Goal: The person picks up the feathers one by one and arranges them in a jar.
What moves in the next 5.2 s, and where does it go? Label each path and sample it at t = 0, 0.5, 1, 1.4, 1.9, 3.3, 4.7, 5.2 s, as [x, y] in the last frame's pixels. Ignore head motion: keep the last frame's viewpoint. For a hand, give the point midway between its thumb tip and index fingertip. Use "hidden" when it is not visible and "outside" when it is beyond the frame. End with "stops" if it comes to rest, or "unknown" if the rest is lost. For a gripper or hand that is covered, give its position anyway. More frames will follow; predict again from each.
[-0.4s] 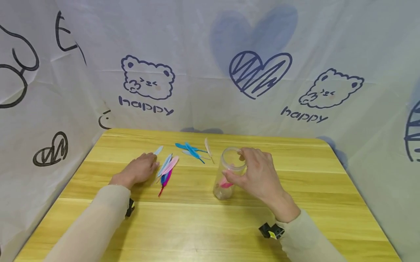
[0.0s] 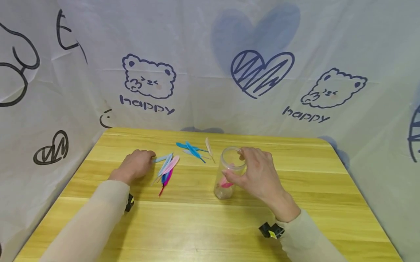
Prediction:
pale blue feather: [159, 159] [162, 161] [161, 160] [163, 153] [172, 144] [205, 132] [251, 139] [258, 139]
left hand: [155, 156] [157, 159] [157, 159] [158, 153] [167, 144] [192, 136] [235, 145] [241, 144]

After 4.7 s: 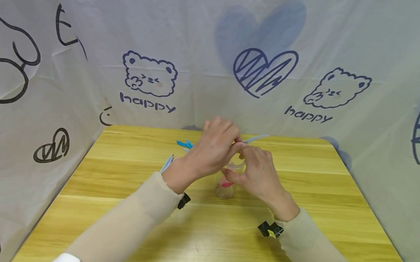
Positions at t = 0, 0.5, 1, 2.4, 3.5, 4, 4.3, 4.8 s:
pale blue feather: [254, 139] [261, 140] [243, 142] [225, 182] stops
left hand: [237, 145] [244, 144] [230, 148] [203, 141] [164, 168] stops

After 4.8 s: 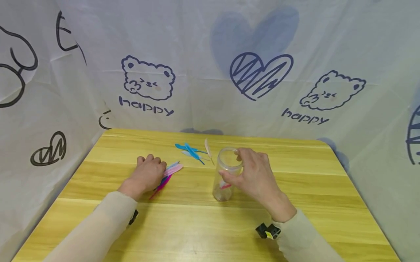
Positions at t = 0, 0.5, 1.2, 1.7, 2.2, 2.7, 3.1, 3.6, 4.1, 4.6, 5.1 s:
light pink feather: [173, 170] [174, 171] [180, 159] [184, 149] [200, 136] [219, 133] [235, 136] [242, 140] [240, 149] [237, 149] [235, 154]
pale blue feather: [172, 166] [174, 168] hidden hidden hidden hidden [164, 160] stops
left hand: [163, 171] [165, 168] [171, 159] [177, 150] [189, 141] [207, 138] [222, 140] [228, 144] [228, 152] [224, 154] [223, 155]

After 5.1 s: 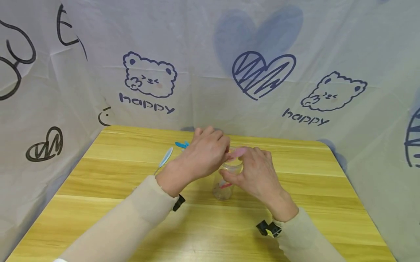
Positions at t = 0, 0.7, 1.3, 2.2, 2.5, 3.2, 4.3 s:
light pink feather: [237, 153] [224, 183] stops
left hand: [225, 154] [225, 152] [187, 146] [161, 161] [162, 164] [158, 160] [160, 161]

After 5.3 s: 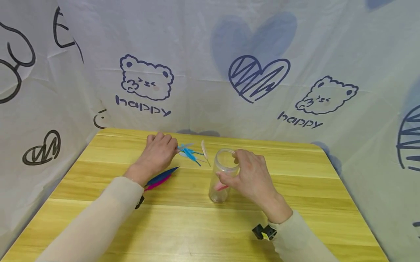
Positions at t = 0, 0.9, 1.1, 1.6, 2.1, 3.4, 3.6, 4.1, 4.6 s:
pale blue feather: [184, 146] [220, 139] [228, 139] [247, 142] [242, 151] [235, 150] [235, 151] hidden hidden
left hand: [177, 148] [207, 142] [216, 142] [235, 146] [228, 156] [223, 156] stops

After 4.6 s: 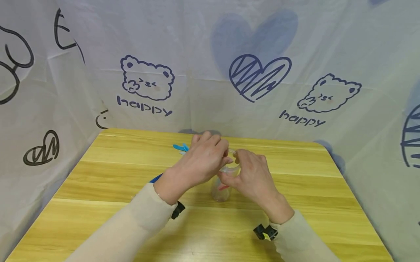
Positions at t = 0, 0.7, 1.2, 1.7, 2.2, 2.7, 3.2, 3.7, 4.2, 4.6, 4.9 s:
dark blue feather: [156, 179] [156, 179] [156, 179] [156, 179] [156, 179] [165, 176] [168, 176] [168, 177] [172, 161] [180, 152] [188, 147]
magenta feather: [159, 183] [159, 183] [159, 183] [159, 183] [159, 183] [159, 180] [162, 180] [158, 181] [152, 178] [152, 178] hidden
left hand: [223, 159] [205, 149] [169, 161] [158, 170] [158, 174] [155, 171] [159, 172] [159, 174] [160, 162] [171, 150] [178, 148]

